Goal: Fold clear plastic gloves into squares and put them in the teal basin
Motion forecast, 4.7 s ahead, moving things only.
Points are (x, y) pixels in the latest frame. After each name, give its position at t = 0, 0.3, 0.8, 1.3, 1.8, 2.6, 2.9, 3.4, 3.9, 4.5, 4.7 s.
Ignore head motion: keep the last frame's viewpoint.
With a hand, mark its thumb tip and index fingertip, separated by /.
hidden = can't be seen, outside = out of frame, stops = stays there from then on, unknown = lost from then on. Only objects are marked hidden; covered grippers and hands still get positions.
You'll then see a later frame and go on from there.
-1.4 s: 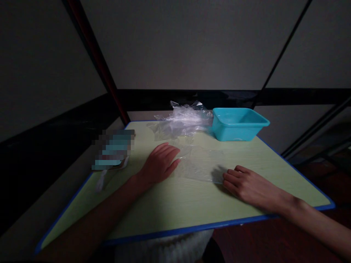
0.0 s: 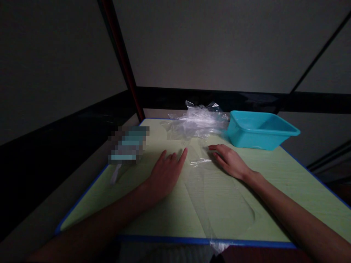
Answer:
clear plastic glove: (213, 188) (212, 188) (209, 181) (206, 178) (206, 180) (201, 184) stops
left hand: (174, 164)/(186, 151) (176, 160)/(185, 147) (183, 154)/(183, 142) (180, 155)/(184, 146) (180, 155)/(183, 146) (180, 155)/(184, 147) (184, 156)/(188, 147) (190, 158)/(193, 143) (189, 156)/(194, 143) (190, 160)/(199, 150) (190, 161)/(199, 151)
right hand: (215, 155)/(208, 150) (212, 155)/(205, 149) (206, 179)/(195, 169) (209, 229)/(198, 222) (209, 221)/(197, 213) (206, 229)/(191, 215) (212, 164)/(201, 156) (216, 151)/(210, 142) (216, 151)/(211, 140) (214, 156)/(204, 144) (213, 157)/(203, 146)

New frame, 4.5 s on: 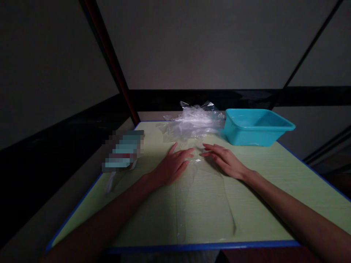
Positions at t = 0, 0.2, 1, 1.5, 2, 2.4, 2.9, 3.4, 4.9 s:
left hand: (188, 162)/(196, 151) (188, 163)/(196, 152) (189, 165)/(196, 153) (190, 166)/(198, 155) (199, 191)/(208, 169) (201, 196)/(211, 172) (201, 193)/(206, 167) (194, 178)/(195, 157) (228, 259)/(239, 213)
right hand: (211, 156)/(201, 145) (211, 157)/(200, 147) (207, 167)/(195, 157) (210, 155)/(201, 149) (206, 169)/(198, 152) (209, 165)/(201, 149) (210, 167)/(203, 148) (210, 164)/(202, 148) (206, 169)/(190, 165)

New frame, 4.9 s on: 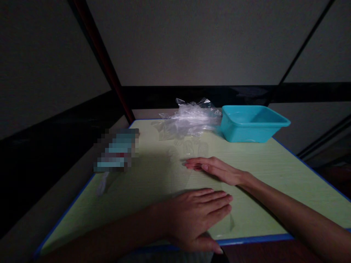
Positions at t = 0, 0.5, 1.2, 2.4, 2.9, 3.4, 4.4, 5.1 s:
left hand: (224, 257)/(235, 210) outside/(244, 235) (181, 147)/(204, 163) (178, 147)/(202, 162) (175, 142)/(198, 153) (179, 144)/(201, 158) (179, 145)/(202, 160) (181, 146)/(206, 163)
right hand: (202, 167)/(186, 163) (203, 167)/(188, 167) (206, 155)/(191, 149) (223, 190)/(222, 188) (250, 232)/(243, 236) (245, 223)/(246, 235) (238, 216)/(230, 221) (218, 194)/(219, 197)

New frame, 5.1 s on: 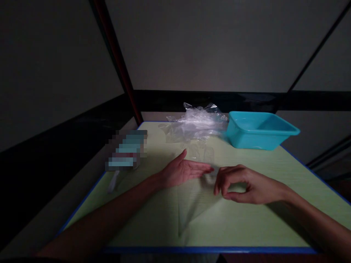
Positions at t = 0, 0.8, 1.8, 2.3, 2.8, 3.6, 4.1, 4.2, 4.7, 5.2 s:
clear plastic glove: (200, 186) (202, 167) (198, 160) (197, 159) (197, 159) (198, 162) (199, 162) (199, 160) (198, 163) (197, 163)
left hand: (188, 149)/(212, 168) (188, 148)/(211, 169) (182, 139)/(206, 154) (179, 138)/(203, 150) (180, 138)/(205, 151) (182, 138)/(205, 153) (181, 136)/(201, 147) (179, 134)/(198, 141) (174, 145)/(174, 146) (178, 151)/(178, 154)
right hand: (225, 199)/(225, 202) (221, 158)/(224, 160) (217, 156)/(218, 147) (216, 160)/(215, 148) (214, 163)/(209, 152) (215, 162)/(215, 148) (214, 163)/(214, 149) (214, 163)/(214, 150) (212, 159)/(209, 148) (208, 153)/(204, 151)

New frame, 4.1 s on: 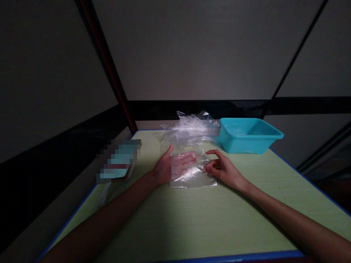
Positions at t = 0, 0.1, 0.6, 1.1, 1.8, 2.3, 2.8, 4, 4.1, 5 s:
left hand: (174, 144)/(194, 154) (172, 143)/(191, 149) (168, 153)/(168, 155) (172, 159)/(172, 162) (176, 158)/(172, 155) (171, 158)/(169, 153) (171, 159)/(170, 156) (180, 158)/(175, 152) (181, 157)/(176, 151) (173, 158)/(172, 150)
right hand: (207, 169)/(207, 156) (206, 169)/(206, 156) (205, 166)/(202, 155) (202, 159)/(197, 157) (202, 161)/(197, 160) (201, 161)/(197, 159) (201, 161)/(197, 159) (202, 160)/(197, 159) stops

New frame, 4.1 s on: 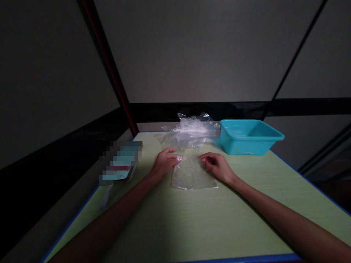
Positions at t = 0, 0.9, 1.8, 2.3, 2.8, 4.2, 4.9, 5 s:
left hand: (182, 159)/(177, 152) (174, 160)/(173, 151) (174, 161)/(174, 153) (174, 159)/(175, 153) (167, 172)/(165, 164) (175, 179)/(167, 166) (194, 202)/(191, 175) (192, 202)/(190, 175)
right hand: (203, 162)/(199, 160) (204, 163)/(201, 160) (205, 163)/(200, 160) (204, 161)/(200, 159) (209, 165)/(205, 162) (199, 211)/(192, 175) (193, 207)/(190, 172) (194, 206)/(191, 173)

